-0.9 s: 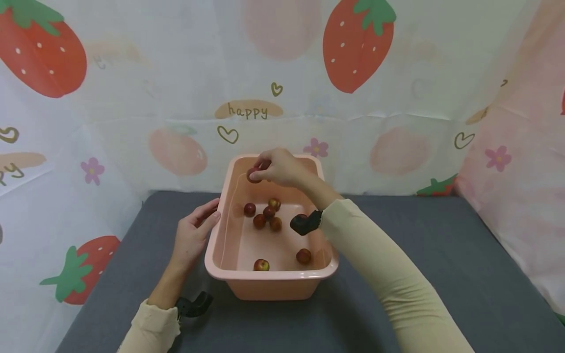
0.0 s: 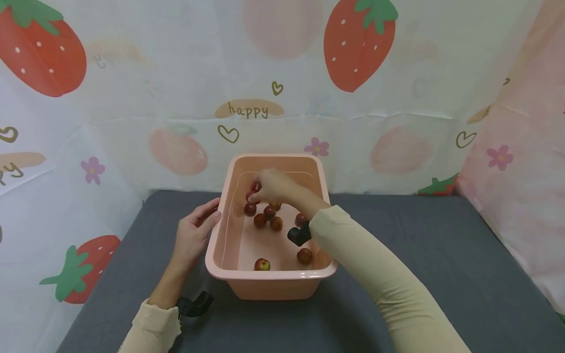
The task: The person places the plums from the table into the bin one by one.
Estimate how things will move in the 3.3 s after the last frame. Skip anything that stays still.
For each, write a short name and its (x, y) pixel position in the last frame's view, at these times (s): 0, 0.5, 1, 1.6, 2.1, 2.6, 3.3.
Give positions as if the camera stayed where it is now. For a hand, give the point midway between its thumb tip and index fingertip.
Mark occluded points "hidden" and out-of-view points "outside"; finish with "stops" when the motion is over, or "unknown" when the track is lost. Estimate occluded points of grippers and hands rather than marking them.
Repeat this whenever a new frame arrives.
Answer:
dark red plum: (252, 195) (253, 201) (288, 266) stops
right hand: (249, 197) (252, 202) (253, 200) (257, 196) (268, 185) (295, 174) (328, 181)

